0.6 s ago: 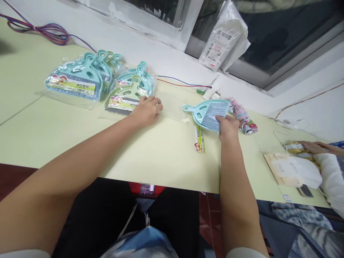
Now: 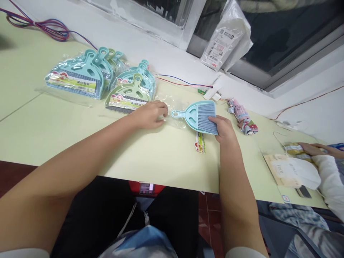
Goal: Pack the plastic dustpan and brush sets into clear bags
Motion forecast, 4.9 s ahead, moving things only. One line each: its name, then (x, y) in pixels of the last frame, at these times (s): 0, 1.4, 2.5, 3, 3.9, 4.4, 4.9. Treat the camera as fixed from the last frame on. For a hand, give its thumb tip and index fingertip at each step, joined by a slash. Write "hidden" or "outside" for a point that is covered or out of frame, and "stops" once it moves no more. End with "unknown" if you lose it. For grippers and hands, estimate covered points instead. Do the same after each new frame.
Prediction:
light blue dustpan and brush set: (199, 117) (188, 113) (185, 113) (186, 112) (179, 107) (177, 104) (180, 122)
clear plastic bag: (176, 113) (173, 110) (175, 110) (178, 110) (176, 108) (177, 107) (181, 124)
left hand: (163, 120)/(166, 118) (163, 97)/(164, 96) (161, 89)/(165, 102) (164, 92)/(163, 109) (153, 82)/(153, 97) (149, 80)/(149, 95) (161, 90)/(157, 104)
right hand: (208, 119)/(208, 117) (197, 116)/(199, 114) (196, 114)/(195, 113) (201, 112)/(198, 113) (197, 117)/(202, 114) (197, 117)/(197, 118) (208, 109)/(208, 111)

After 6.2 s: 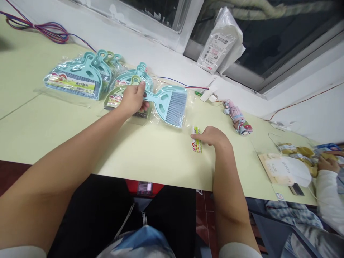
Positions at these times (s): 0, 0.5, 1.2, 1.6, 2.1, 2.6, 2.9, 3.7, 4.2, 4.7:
light blue dustpan and brush set: (169, 105) (170, 105) (171, 108) (173, 112) (176, 117) (176, 116) (177, 115) (177, 116) (179, 121) (180, 121)
clear plastic bag: (173, 108) (173, 108) (173, 110) (174, 113) (177, 118) (177, 117) (177, 117) (177, 118) (179, 122) (180, 123)
colorful paper label card: (197, 140) (196, 132) (194, 118) (199, 116) (191, 122) (198, 125) (199, 125) (195, 127) stops
left hand: (146, 80)/(147, 94) (145, 81)/(147, 95) (149, 84)/(148, 98) (152, 87)/(151, 101) (157, 92)/(154, 106) (156, 90)/(154, 103) (154, 90)/(153, 103) (156, 90)/(154, 103) (160, 92)/(157, 105) (162, 92)/(157, 106)

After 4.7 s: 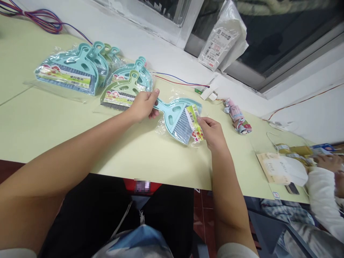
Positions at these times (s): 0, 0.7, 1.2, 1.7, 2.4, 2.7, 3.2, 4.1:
colorful paper label card: (195, 124) (194, 118) (192, 117) (189, 115) (194, 116) (197, 117) (199, 117) (200, 117)
right hand: (197, 118)/(196, 119) (196, 120)/(197, 120) (196, 122)/(199, 121) (193, 123)/(194, 123) (198, 121)/(200, 126) (202, 118)/(205, 125) (205, 117)/(210, 125) (207, 114)/(211, 122)

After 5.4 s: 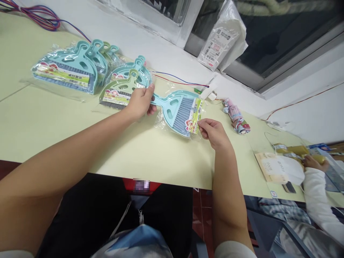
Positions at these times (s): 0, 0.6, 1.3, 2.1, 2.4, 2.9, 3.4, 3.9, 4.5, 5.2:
colorful paper label card: (193, 116) (194, 119) (200, 118) (202, 117) (198, 118) (197, 118) (193, 118) (191, 117) (189, 116) (188, 111)
right hand: (196, 122)/(199, 126) (198, 118)/(201, 121) (202, 116)/(205, 119) (203, 116)/(206, 119) (201, 116)/(203, 120) (201, 116)/(203, 120) (198, 116)/(199, 119) (197, 118)/(197, 120) (199, 116)/(197, 119) (198, 118)/(194, 118)

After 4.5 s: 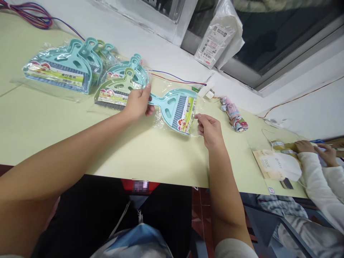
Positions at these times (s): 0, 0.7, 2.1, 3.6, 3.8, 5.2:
light blue dustpan and brush set: (177, 109) (175, 106) (176, 109) (172, 126) (172, 126) (207, 107)
clear plastic bag: (178, 111) (177, 108) (177, 110) (174, 129) (174, 129) (207, 109)
colorful paper label card: (187, 115) (185, 110) (184, 111) (175, 133) (176, 131) (207, 112)
left hand: (152, 83)/(151, 97) (148, 81)/(148, 95) (149, 83)/(150, 97) (159, 102)/(156, 104) (160, 101)/(155, 102) (165, 113)/(165, 110)
right hand: (196, 115)/(194, 118) (196, 117)/(192, 117) (190, 117)/(189, 121) (162, 115)/(166, 112) (156, 113)/(158, 110) (209, 92)/(214, 92)

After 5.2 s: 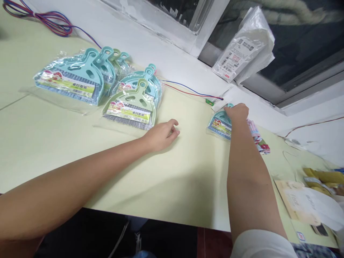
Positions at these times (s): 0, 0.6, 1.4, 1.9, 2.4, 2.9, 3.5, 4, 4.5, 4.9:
light blue dustpan and brush set: (222, 122) (222, 122) (217, 127) (227, 132) stops
clear plastic bag: (221, 124) (221, 124) (216, 129) (220, 132) (230, 138) stops
colorful paper label card: (221, 127) (221, 128) (217, 131) (221, 134) (230, 140) stops
bagged green dustpan and brush set: (131, 109) (131, 109) (131, 109) (131, 109) (135, 112) (147, 141) (172, 171) (185, 145) (195, 134) (189, 128)
left hand: (179, 132)/(178, 127) (179, 132)/(179, 126) (178, 133)/(179, 127) (179, 130)/(181, 130) (135, 93)/(134, 88) (156, 119)/(152, 120) (185, 141)/(180, 141) (170, 115)/(168, 113) (185, 125)/(174, 134) (180, 121)/(170, 126)
right hand: (226, 106)/(231, 107) (226, 108)/(234, 108) (218, 114)/(224, 115) (198, 115)/(201, 118) (181, 139)/(181, 142) (185, 137)/(185, 140) (187, 135)/(189, 140) (209, 126)/(209, 131) (221, 128)/(220, 130) (212, 125)/(208, 129)

